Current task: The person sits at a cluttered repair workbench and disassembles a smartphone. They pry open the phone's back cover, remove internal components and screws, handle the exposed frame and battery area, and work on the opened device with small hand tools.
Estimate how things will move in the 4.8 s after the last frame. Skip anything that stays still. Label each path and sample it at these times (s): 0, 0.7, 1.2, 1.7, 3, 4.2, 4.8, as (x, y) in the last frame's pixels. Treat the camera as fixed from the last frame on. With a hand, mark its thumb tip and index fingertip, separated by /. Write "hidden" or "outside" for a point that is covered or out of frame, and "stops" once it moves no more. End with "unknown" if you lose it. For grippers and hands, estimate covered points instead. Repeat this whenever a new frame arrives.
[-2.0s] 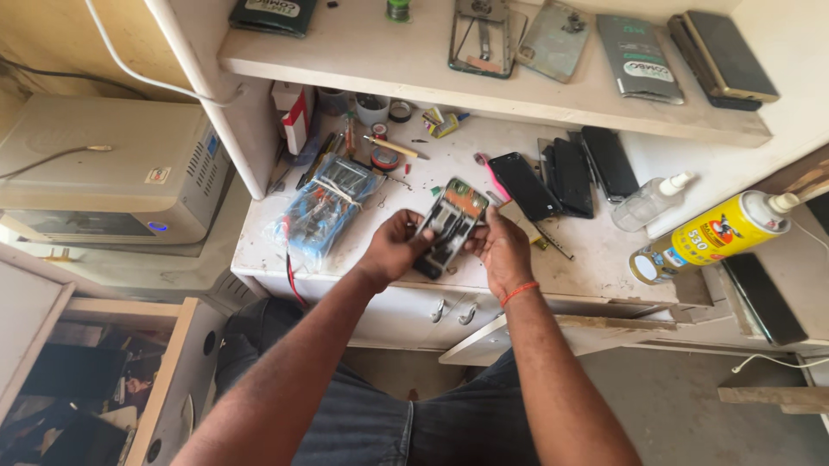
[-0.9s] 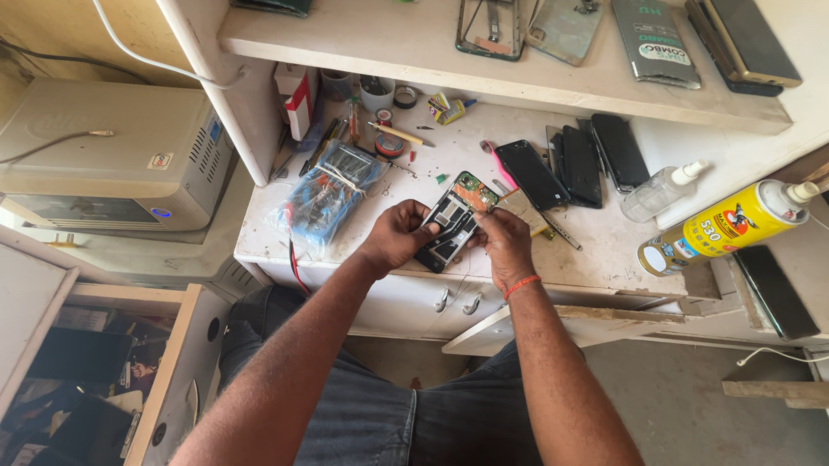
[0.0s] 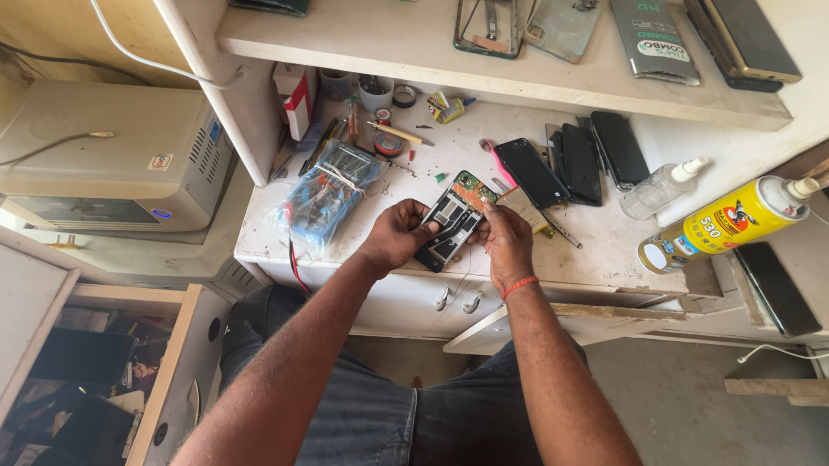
right hand: (489, 206)/(479, 208) (496, 203)/(479, 208) (506, 208)/(483, 213) (500, 211)/(488, 216) (497, 215)/(490, 214) stops

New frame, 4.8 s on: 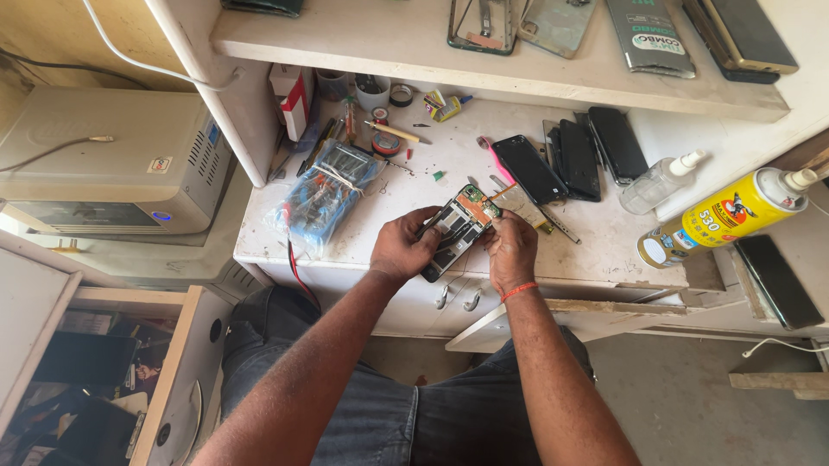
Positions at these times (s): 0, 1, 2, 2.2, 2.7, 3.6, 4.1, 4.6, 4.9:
opened smartphone with exposed internals: (459, 232) (457, 232) (456, 230) (455, 230) (452, 228) (453, 229) (453, 229) (444, 222) (445, 225)

